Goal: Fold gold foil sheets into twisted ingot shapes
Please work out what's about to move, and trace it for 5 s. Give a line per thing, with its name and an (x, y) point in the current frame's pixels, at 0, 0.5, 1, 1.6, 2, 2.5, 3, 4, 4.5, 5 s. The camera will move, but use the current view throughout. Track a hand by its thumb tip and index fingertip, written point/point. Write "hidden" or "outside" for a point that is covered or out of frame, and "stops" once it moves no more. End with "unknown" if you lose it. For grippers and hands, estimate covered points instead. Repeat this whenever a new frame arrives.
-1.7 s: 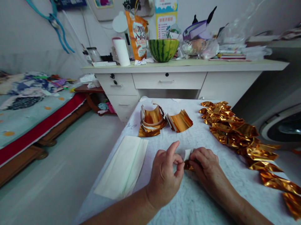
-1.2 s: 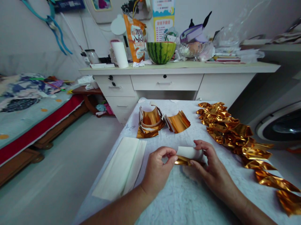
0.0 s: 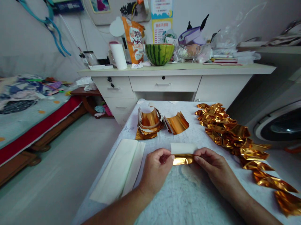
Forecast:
gold foil sheet with white backing: (183, 156) (183, 155) (186, 156) (187, 160) (188, 164) (188, 163) (187, 163) (182, 159) stops
left hand: (174, 156)/(174, 161) (173, 155)/(174, 159) (175, 160)/(177, 165) (179, 170)/(180, 176) (182, 177)/(187, 177) (181, 175)/(183, 179) (180, 175)/(183, 180) (168, 158)/(170, 160) (168, 158)/(168, 161) (170, 160)/(174, 161)
right hand: (193, 156)/(195, 159) (194, 155)/(196, 159) (192, 157)/(195, 160) (192, 157)/(194, 160) (191, 157)/(194, 161) (191, 157)/(195, 161) (190, 158)/(194, 161) (192, 158)/(194, 153) (192, 158)/(192, 160) (190, 158)/(186, 163)

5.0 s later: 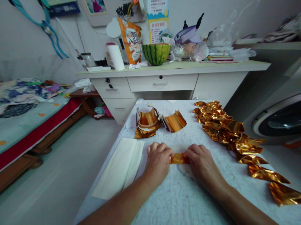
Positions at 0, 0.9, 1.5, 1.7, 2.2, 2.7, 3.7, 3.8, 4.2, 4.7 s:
left hand: (169, 157)/(173, 158) (168, 163)/(173, 160) (167, 164)/(173, 159) (167, 164)/(173, 160) (166, 164)/(174, 160) (174, 160)/(177, 163) (177, 166)/(179, 170) stops
right hand: (189, 155)/(184, 160) (174, 161)/(183, 158) (192, 159)/(191, 148) (195, 158)/(194, 147) (196, 165)/(190, 161) (190, 162)/(185, 162) (186, 164)/(186, 167) stops

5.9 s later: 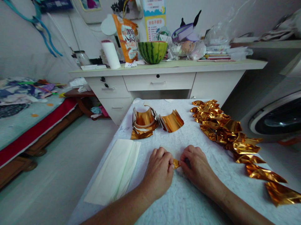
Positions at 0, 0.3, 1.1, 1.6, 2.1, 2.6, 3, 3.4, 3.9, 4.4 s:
gold foil sheet with white backing: (176, 163) (176, 165) (175, 164) (176, 164) (172, 163) (171, 161) (176, 167) (174, 169) (177, 161) (176, 157)
left hand: (170, 165)/(173, 167) (172, 165)/(179, 165) (171, 166)/(177, 164) (171, 166)/(177, 164) (170, 162)/(173, 161) (161, 156)/(164, 148) (166, 165)/(172, 165) (166, 166)/(172, 168) (174, 174)/(176, 168) (174, 169)/(174, 173)
right hand: (182, 161)/(182, 164) (182, 161)/(181, 164) (179, 161)/(180, 153) (188, 161)/(182, 146) (182, 164)/(179, 165) (182, 162)/(182, 165) (185, 164)/(184, 168) (185, 171)/(181, 171) (189, 163)/(182, 164) (185, 163)/(178, 161)

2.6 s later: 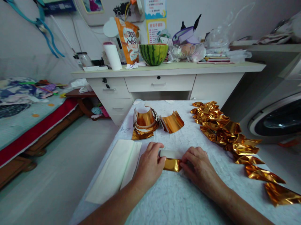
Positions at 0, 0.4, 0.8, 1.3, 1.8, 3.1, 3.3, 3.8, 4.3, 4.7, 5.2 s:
gold foil sheet with white backing: (172, 162) (176, 167) (175, 170) (177, 162) (176, 157) (175, 158) (175, 157) (176, 155) stops
left hand: (162, 157)/(164, 149) (166, 166)/(172, 165) (166, 166)/(173, 168) (174, 175)/(177, 168) (175, 169)/(174, 173) (172, 172)/(173, 171) (173, 171)/(174, 172) (174, 172)/(175, 173) (169, 168)/(172, 170) (171, 166)/(171, 170) (169, 166)/(170, 169)
right hand: (182, 162)/(182, 166) (185, 164)/(184, 168) (186, 171)/(181, 172) (189, 164)/(183, 164) (186, 163)/(178, 161) (177, 168)/(176, 169) (177, 168)/(178, 169) (178, 168)/(175, 171) (179, 165)/(178, 169) (178, 162)/(179, 167) (177, 162)/(178, 166)

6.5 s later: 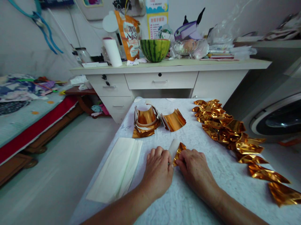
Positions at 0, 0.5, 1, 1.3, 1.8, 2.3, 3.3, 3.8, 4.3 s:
left hand: (169, 166)/(171, 164) (169, 165)/(171, 164) (168, 166)/(171, 164) (167, 166)/(171, 164) (167, 167)/(174, 161) (172, 166)/(179, 160) (173, 163)/(184, 151) (175, 162)/(183, 152) (175, 163)/(183, 154)
right hand: (179, 160)/(180, 164) (177, 162)/(179, 164) (179, 162)/(178, 162) (183, 162)/(180, 163) (187, 161)/(183, 161) (193, 153)/(185, 144) (190, 158)/(178, 155) (196, 161)/(184, 148) (192, 161)/(180, 146)

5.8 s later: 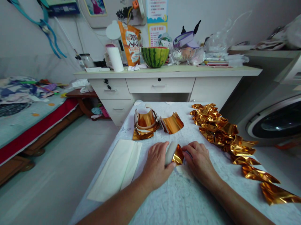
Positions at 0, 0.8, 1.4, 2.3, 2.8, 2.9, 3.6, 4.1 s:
gold foil sheet with white backing: (176, 154) (175, 157) (177, 163) (177, 160) (179, 166) (181, 166) (177, 155) (176, 154)
left hand: (172, 163)/(170, 144) (171, 164)/(176, 146) (171, 153)/(170, 141) (170, 150)/(166, 153) (174, 159)/(172, 153) (176, 163)/(174, 154) (171, 160)/(179, 157) (174, 162)/(177, 165)
right hand: (184, 151)/(181, 151) (181, 154)/(177, 151) (185, 155)/(182, 155) (184, 158)/(186, 151) (186, 158)/(185, 150) (186, 155)/(186, 149) (187, 152)/(184, 152) (186, 164)/(178, 158)

